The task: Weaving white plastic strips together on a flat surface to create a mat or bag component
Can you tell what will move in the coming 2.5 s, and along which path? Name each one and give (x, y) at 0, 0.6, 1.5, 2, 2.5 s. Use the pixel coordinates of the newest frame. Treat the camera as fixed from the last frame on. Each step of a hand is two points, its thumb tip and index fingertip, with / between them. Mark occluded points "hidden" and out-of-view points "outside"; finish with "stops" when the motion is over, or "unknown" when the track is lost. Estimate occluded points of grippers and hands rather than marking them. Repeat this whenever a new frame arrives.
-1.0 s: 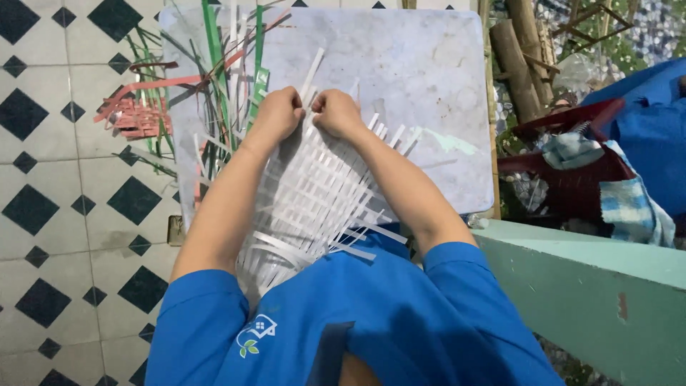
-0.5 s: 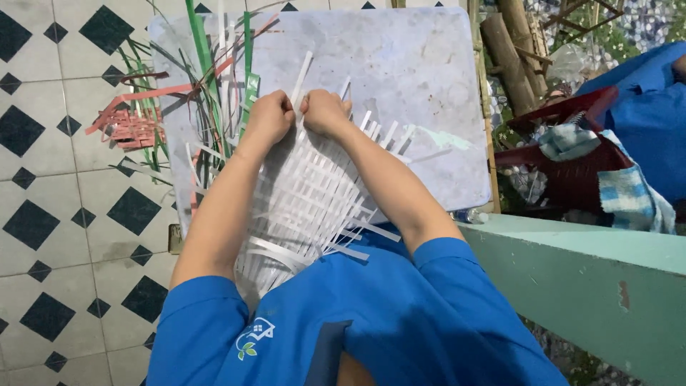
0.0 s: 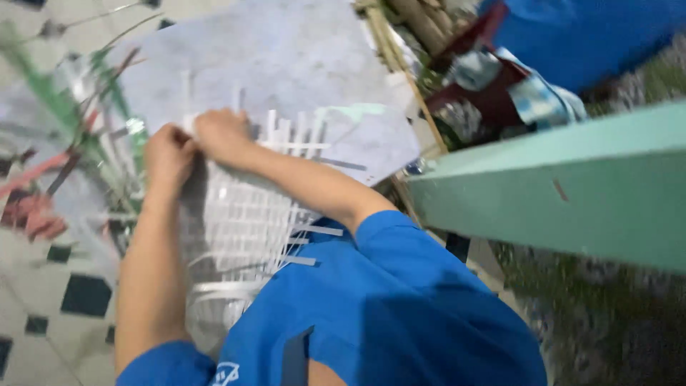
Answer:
woven white plastic mat: (241, 214) (248, 203) (269, 195) stops
left hand: (194, 141)/(185, 140) (200, 136)/(195, 133) (245, 125)/(251, 117) (243, 129)/(248, 125) (248, 126)/(250, 132)
right hand: (196, 139)/(207, 134) (202, 132)/(214, 128) (344, 163)/(340, 146) (342, 162)/(344, 156) (342, 161)/(342, 158)

